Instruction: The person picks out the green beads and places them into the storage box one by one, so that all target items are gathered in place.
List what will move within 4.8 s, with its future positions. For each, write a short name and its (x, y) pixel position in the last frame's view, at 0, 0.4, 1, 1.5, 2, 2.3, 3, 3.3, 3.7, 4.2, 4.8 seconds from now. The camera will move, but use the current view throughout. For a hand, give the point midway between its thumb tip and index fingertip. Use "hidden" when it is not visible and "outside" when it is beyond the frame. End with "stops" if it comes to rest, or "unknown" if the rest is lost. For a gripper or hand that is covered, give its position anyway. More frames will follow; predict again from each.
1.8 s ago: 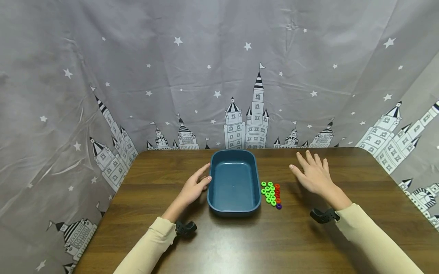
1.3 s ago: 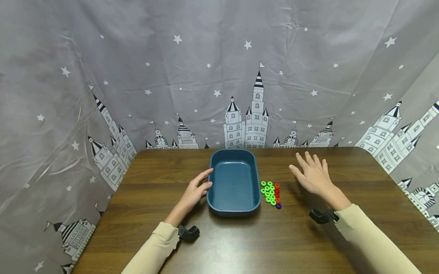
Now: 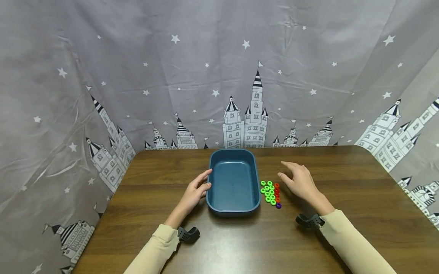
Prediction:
green ring bead: (270, 183) (270, 183) (270, 183) (269, 183) (270, 183) (270, 183) (270, 182) (270, 176) (263, 171) (244, 175) (229, 183)
right hand: (272, 167) (265, 174) (262, 180) (261, 181) (261, 182) (261, 182) (261, 182) (261, 176) (253, 171) (235, 175) (219, 183)

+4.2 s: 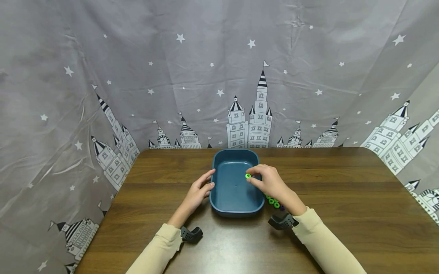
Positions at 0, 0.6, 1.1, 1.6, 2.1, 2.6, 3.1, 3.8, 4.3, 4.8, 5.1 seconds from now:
green ring bead: (248, 176) (232, 183) (223, 190) (224, 196) (226, 199) stops
right hand: (239, 176) (222, 183) (213, 190) (214, 196) (217, 200) (216, 201) (216, 200) (226, 184) (249, 175) (263, 180) (265, 185)

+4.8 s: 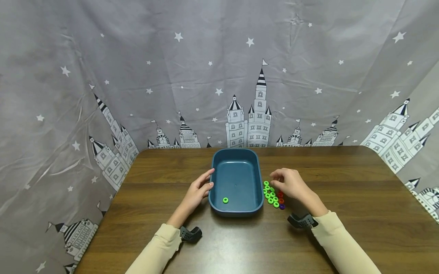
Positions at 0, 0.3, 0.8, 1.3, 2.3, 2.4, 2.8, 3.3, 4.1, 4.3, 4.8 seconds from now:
green ring bead: (272, 190) (272, 190) (271, 188) (272, 188) (272, 186) (272, 184) (271, 176) (253, 173) (231, 184) (229, 185) (226, 191)
right hand: (262, 179) (264, 185) (264, 187) (263, 188) (263, 187) (263, 184) (261, 176) (243, 173) (222, 184) (219, 186) (217, 191)

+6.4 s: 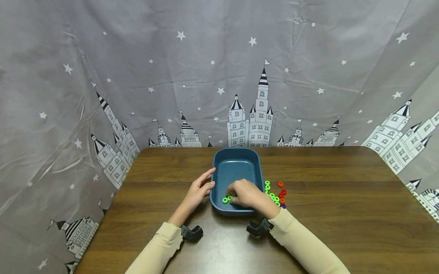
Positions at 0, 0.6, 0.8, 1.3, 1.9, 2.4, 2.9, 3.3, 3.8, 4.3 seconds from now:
right hand: (220, 199) (220, 198) (220, 198) (225, 185) (245, 173) (259, 174) (260, 177) (260, 181) stops

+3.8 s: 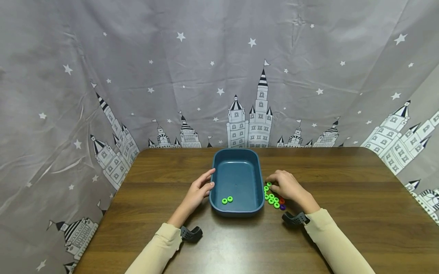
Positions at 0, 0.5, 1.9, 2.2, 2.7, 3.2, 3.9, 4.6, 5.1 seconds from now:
green ring bead: (269, 184) (270, 184) (263, 170) (254, 170) (240, 175) (231, 182) (229, 187) (230, 192) (230, 194)
right hand: (260, 184) (260, 183) (254, 170) (245, 170) (230, 176) (222, 182) (219, 187) (221, 192) (221, 192)

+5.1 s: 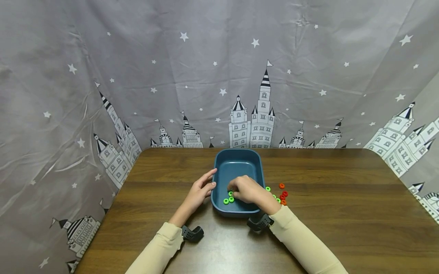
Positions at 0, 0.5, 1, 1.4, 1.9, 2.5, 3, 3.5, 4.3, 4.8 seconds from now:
green ring bead: (268, 189) (268, 189) (268, 189) (268, 189) (268, 189) (268, 189) (268, 189) (268, 189) (270, 185) (273, 178)
right hand: (223, 192) (222, 190) (230, 177) (245, 173) (259, 176) (260, 186) (259, 188) (259, 189) (262, 184) (265, 179)

